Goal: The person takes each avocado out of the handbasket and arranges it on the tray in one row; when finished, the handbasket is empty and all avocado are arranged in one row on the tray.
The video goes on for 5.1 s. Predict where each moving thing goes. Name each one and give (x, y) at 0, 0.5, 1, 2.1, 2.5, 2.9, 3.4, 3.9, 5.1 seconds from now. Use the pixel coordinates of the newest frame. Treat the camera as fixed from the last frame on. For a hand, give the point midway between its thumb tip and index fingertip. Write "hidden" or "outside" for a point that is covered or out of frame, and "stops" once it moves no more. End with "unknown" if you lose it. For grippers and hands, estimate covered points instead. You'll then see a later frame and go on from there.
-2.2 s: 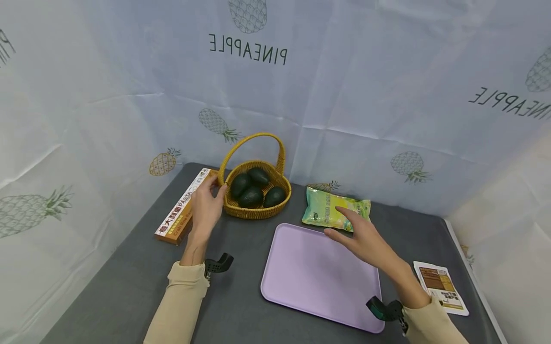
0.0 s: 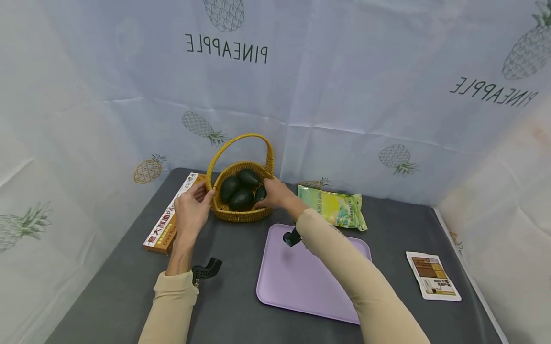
dark green avocado: (261, 194) (269, 189) (281, 215) (284, 251) stops
right hand: (257, 196) (264, 192) (279, 218) (281, 256) (281, 258) (279, 257) (279, 257) (277, 257) (236, 192)

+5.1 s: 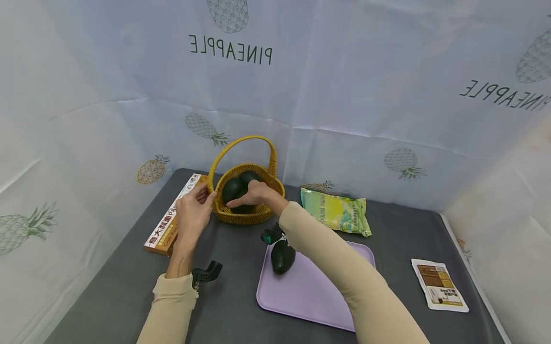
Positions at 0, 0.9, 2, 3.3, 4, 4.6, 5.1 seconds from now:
dark green avocado: (243, 205) (244, 198) (313, 220) (316, 262) stops
right hand: (237, 193) (241, 201) (314, 223) (313, 266) (311, 266) (309, 264) (296, 212)

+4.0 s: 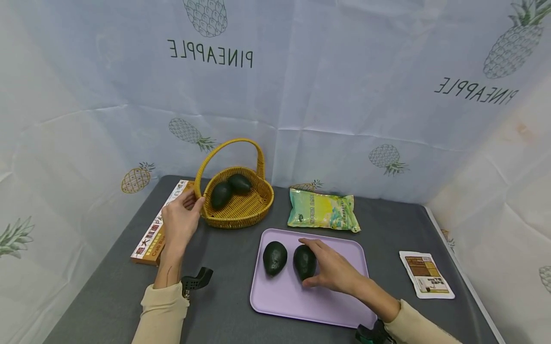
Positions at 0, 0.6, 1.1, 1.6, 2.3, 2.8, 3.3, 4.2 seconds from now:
dark green avocado: (240, 183) (240, 183) (240, 183) (240, 183) (238, 186) (242, 190) (245, 193) (254, 186)
right hand: (301, 265) (299, 264) (284, 213) (244, 185) (234, 187) (238, 188) (240, 193) (252, 189)

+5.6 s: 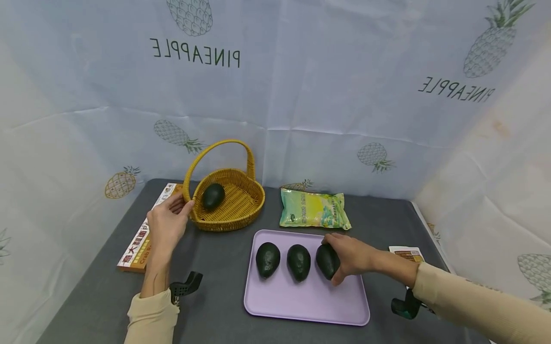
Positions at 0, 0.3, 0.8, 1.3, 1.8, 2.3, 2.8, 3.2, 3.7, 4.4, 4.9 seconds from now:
right hand: (328, 268) (325, 269) (325, 269) (322, 267) (322, 266) (324, 266) (322, 265) (291, 220) (218, 187) (204, 194) (201, 205)

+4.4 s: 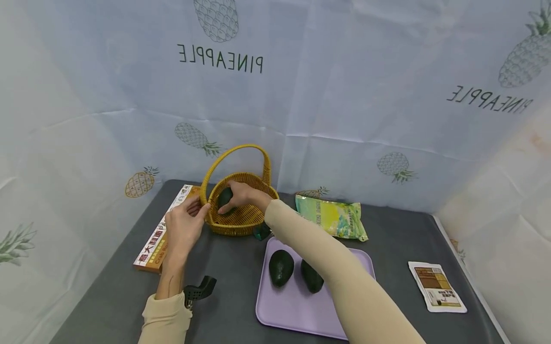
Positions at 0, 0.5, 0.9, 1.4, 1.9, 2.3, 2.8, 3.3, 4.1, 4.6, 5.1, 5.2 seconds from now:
dark green avocado: (225, 199) (223, 203) (225, 205) (254, 198) (341, 233) (375, 267) (375, 279) (372, 278) (371, 279) (365, 278) (371, 276) (371, 275)
right hand: (220, 197) (216, 208) (219, 209) (247, 198) (340, 237) (376, 271) (376, 282) (373, 283) (371, 282) (362, 281) (371, 278) (371, 278)

